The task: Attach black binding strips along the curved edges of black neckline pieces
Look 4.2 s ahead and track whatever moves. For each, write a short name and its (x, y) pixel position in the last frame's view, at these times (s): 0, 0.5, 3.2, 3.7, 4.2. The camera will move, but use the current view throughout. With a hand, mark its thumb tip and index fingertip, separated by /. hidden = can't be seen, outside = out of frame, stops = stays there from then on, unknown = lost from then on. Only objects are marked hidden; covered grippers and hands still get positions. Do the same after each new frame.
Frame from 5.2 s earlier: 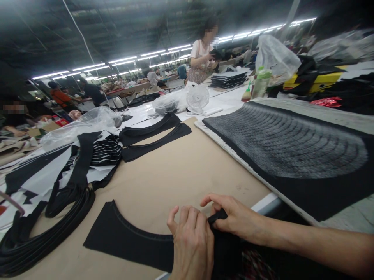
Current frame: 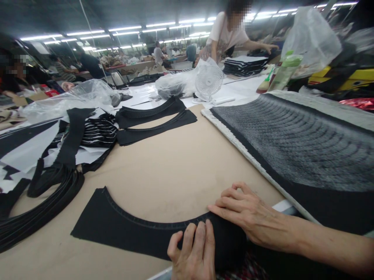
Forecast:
black neckline piece with bound edge: (158, 241) (158, 241) (158, 241) (132, 239) (163, 167)
left hand: (208, 239)/(210, 222) (208, 241)/(210, 223) (160, 250)/(164, 228) (95, 205)/(90, 198) (108, 159)/(101, 159)

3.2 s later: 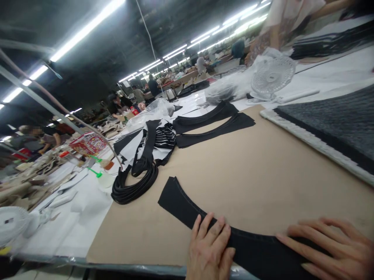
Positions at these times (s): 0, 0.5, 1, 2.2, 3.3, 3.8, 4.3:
black neckline piece with bound edge: (243, 248) (201, 225) (228, 169) (232, 129) stops
left hand: (231, 246)/(233, 228) (169, 190)/(165, 185) (177, 157)/(172, 157) (242, 149)/(245, 148) outside outside outside

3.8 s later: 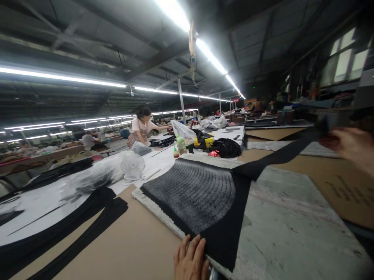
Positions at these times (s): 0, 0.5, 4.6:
black neckline piece with gray glued edge: (280, 156) (223, 152) outside
left hand: (201, 256)/(205, 239) (187, 241)/(190, 238) unknown
right hand: (330, 119)/(323, 119) (224, 141)/(222, 142) unknown

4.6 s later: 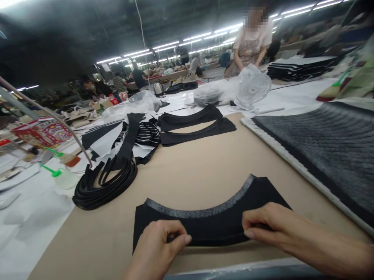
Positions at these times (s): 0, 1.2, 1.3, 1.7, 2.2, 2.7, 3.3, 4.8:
thin black binding strip: (215, 243) (209, 218) stops
left hand: (186, 237)/(184, 248) (194, 216)/(189, 229) (193, 217)/(189, 229) (191, 217)/(190, 228) (191, 216)/(191, 226) (191, 217)/(191, 227) (191, 215)/(189, 222) (210, 230)/(219, 217)

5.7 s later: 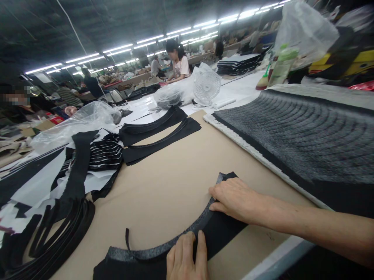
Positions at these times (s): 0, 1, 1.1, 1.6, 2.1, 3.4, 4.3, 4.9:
thin black binding strip: (186, 237) (200, 229) (200, 229) (200, 228) (200, 229) (188, 239) (188, 239) (195, 232)
left hand: (192, 247)/(201, 231) (211, 224)/(217, 212) unknown
right hand: (214, 206)/(220, 203) (228, 188)/(220, 180) (229, 188)/(221, 184) (226, 182)/(225, 184) (225, 181)/(222, 180) (232, 202)/(217, 196) (228, 228)/(208, 228) (188, 256)/(178, 267)

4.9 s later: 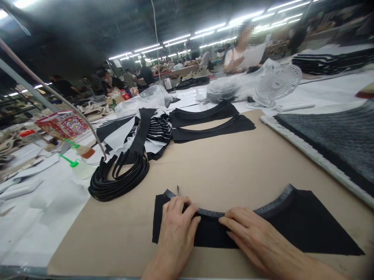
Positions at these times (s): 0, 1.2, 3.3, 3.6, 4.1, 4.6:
thin black binding strip: (234, 219) (244, 220) (230, 222) (229, 222) (231, 220) (234, 221)
left hand: (194, 215)/(200, 213) (178, 202)/(181, 200) unknown
right hand: (234, 231)/(223, 235) (224, 231)/(201, 220) (193, 218)/(178, 209) (193, 218)/(179, 208) (190, 219)/(179, 210) (185, 210)/(178, 206)

